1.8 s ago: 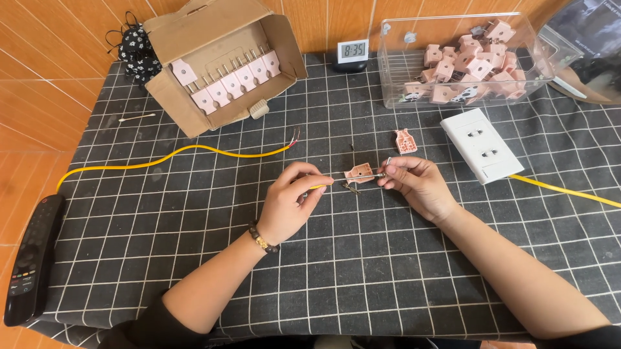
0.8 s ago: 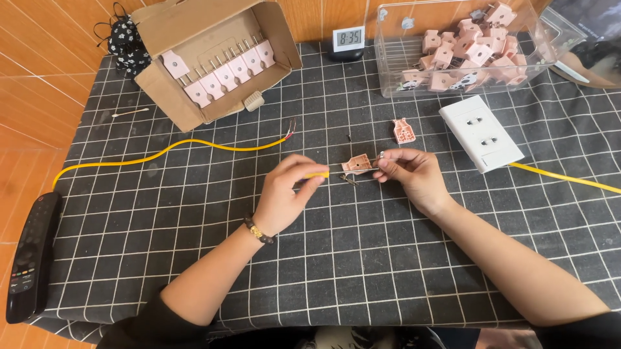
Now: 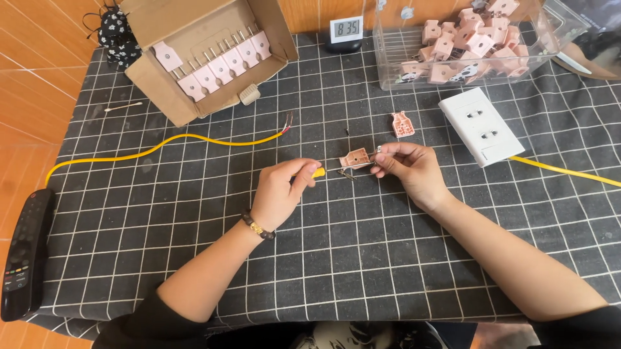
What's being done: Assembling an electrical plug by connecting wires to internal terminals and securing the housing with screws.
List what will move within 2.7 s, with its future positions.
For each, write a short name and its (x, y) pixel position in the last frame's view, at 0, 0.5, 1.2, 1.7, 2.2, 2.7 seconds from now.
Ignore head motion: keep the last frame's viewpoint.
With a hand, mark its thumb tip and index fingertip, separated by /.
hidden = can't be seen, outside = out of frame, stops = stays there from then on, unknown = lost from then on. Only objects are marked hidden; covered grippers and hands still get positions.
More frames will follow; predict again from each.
yellow-handled screwdriver: (320, 172) (318, 172) (301, 171) stops
yellow cable with stripped wires: (176, 137) (176, 137) (170, 141) (178, 166) (177, 186) (184, 181)
metal plug pin: (376, 157) (374, 156) (377, 156) (376, 157) (366, 167) (362, 174)
left hand: (314, 167)/(319, 164) (312, 167)/(316, 167) (279, 155)/(282, 149) (292, 167)/(313, 158) (329, 194)/(345, 184) (326, 193)/(344, 188)
right hand: (376, 155)/(376, 153) (377, 153)/(375, 150) (378, 155)/(377, 150) (375, 159)/(373, 153) (372, 166)/(367, 160) (367, 175)/(363, 169)

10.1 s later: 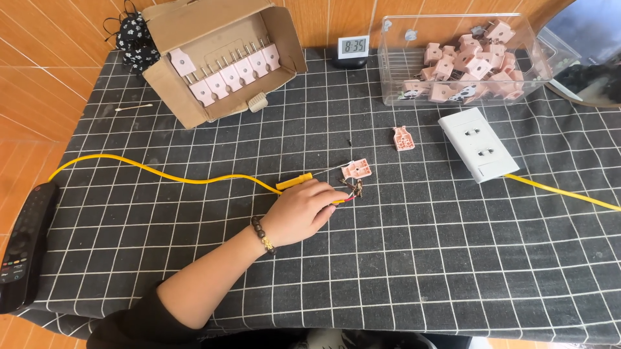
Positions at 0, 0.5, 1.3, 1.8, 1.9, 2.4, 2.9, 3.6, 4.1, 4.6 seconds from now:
yellow cable with stripped wires: (196, 181) (197, 181) (188, 186) (188, 186) (188, 186) (184, 176) (215, 205) (215, 188) stops
metal plug pin: (359, 188) (359, 188) (359, 188) (359, 188) (359, 188) (359, 188) (359, 188) (371, 181) (380, 177) (380, 183)
left hand: (330, 207)/(344, 197) (332, 206)/(345, 196) (519, 240)/(584, 240) outside outside (262, 202)/(262, 197) (334, 203)/(337, 193) (340, 211)/(352, 201) (336, 212)/(354, 199) (335, 213)/(356, 202)

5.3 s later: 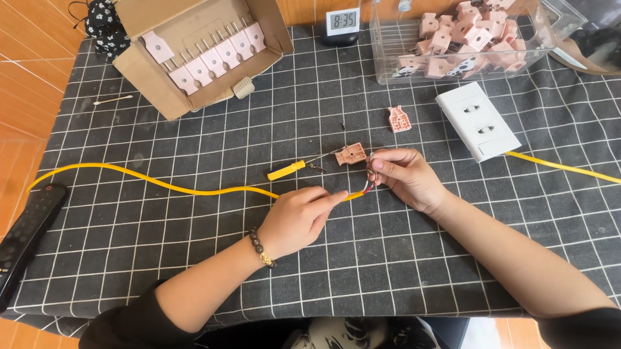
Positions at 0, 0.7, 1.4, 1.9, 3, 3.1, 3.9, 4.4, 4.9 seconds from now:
yellow-handled screwdriver: (297, 166) (297, 166) (304, 153) (309, 177) (318, 181) (315, 181) (309, 177) (316, 178) (314, 181)
left hand: (325, 206)/(347, 195) (325, 206)/(345, 197) (290, 160)/(301, 141) (305, 171)/(308, 173) (315, 186)/(320, 184) (306, 184)/(311, 169) (302, 171)/(304, 170) (312, 184)/(323, 185) (306, 183)/(311, 175)

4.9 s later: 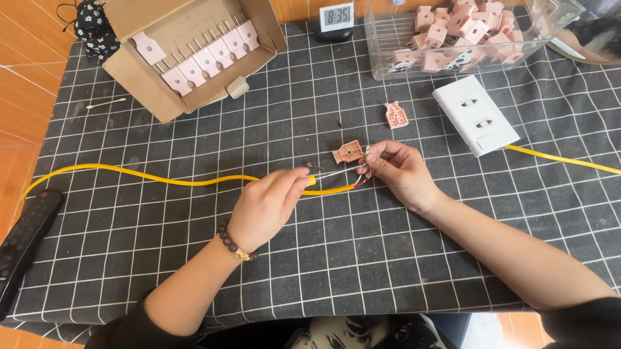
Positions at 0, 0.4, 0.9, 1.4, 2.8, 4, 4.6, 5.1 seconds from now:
yellow-handled screwdriver: (311, 180) (313, 181) (304, 179) (311, 213) (307, 210) (302, 203) (299, 199) (295, 198)
yellow cable with stripped wires: (191, 183) (191, 183) (191, 183) (188, 189) (187, 196) (183, 193) (179, 192) (175, 193)
metal plug pin: (365, 160) (367, 160) (365, 161) (362, 159) (361, 151) (351, 145) (348, 141) (337, 129)
left hand: (302, 184)/(308, 175) (309, 188)/(316, 175) (300, 177)/(311, 164) (324, 201)/(323, 194) (322, 192)/(321, 185) (318, 187)/(316, 179) (314, 184)/(312, 176) (313, 181)/(311, 174)
right hand: (367, 157)/(365, 155) (368, 155)/(366, 154) (367, 157)/(365, 157) (360, 171)/(362, 159) (367, 159)/(366, 147) (370, 165)/(365, 150) (371, 162)/(362, 161) (335, 227)/(321, 179)

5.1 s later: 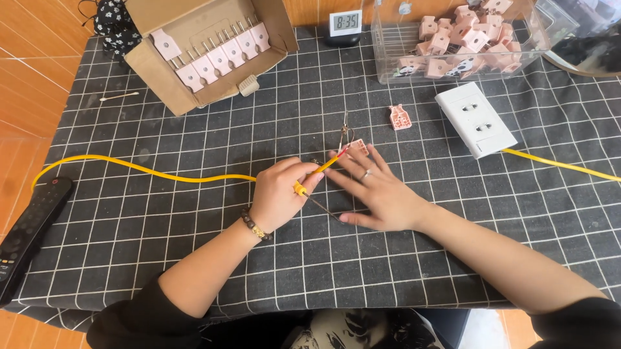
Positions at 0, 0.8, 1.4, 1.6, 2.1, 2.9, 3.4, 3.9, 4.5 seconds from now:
yellow-handled screwdriver: (302, 191) (302, 192) (307, 193) (308, 193) (318, 168) (322, 170) (321, 168) (315, 173) (322, 168)
metal plug pin: (344, 126) (346, 126) (350, 140) (352, 151) stops
metal plug pin: (316, 162) (332, 172) (343, 179) (363, 164) (377, 163) (380, 157) (379, 157) (374, 162) (381, 153)
left hand: (320, 175)/(318, 168) (320, 177)/(318, 169) (320, 180)/(320, 172) (320, 185)/(322, 172) (320, 174)/(316, 150) (316, 175)/(330, 163) (312, 171)/(322, 156) (305, 163)/(314, 164) (318, 172)/(324, 160)
right hand: (339, 220)/(328, 174) (339, 219)/(330, 180) (354, 180)/(356, 175) (371, 169)/(371, 165) (380, 155)/(375, 151) (382, 154)/(380, 147) (379, 155)/(378, 149) (375, 160)/(374, 154) (380, 153)/(379, 148)

